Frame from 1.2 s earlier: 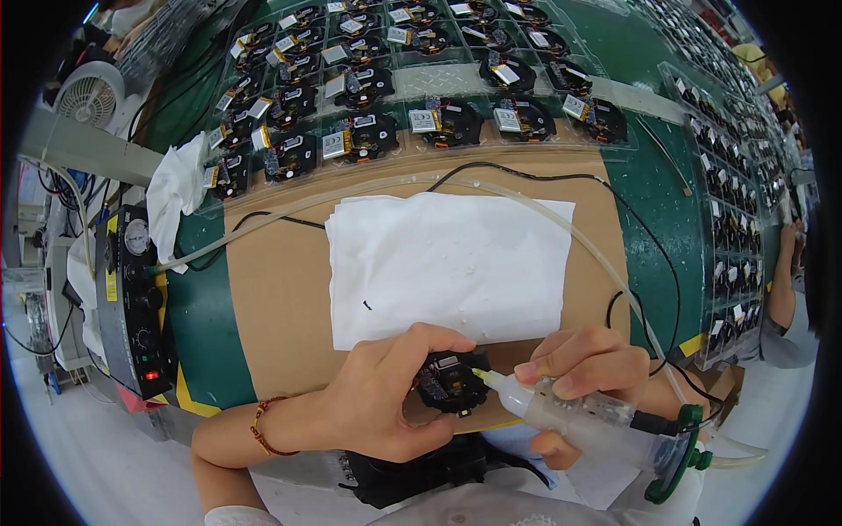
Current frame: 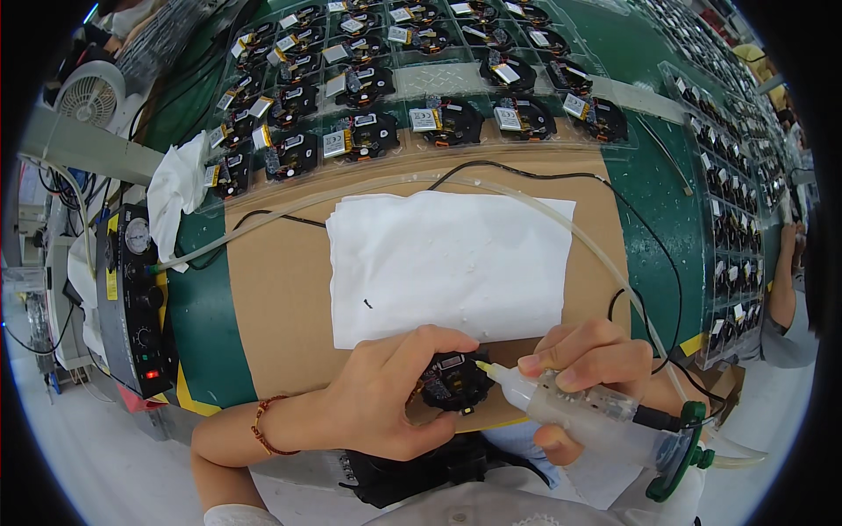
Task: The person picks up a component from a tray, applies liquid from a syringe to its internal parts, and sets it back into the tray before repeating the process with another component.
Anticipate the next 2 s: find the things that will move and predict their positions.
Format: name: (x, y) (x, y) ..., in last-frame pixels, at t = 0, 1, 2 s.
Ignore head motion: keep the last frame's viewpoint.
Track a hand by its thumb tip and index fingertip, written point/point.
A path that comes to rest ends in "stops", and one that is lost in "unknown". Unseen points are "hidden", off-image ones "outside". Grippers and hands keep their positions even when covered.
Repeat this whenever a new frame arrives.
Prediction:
right hand: (507, 450)/(567, 379) (517, 454)/(553, 388) (503, 451)/(547, 380)

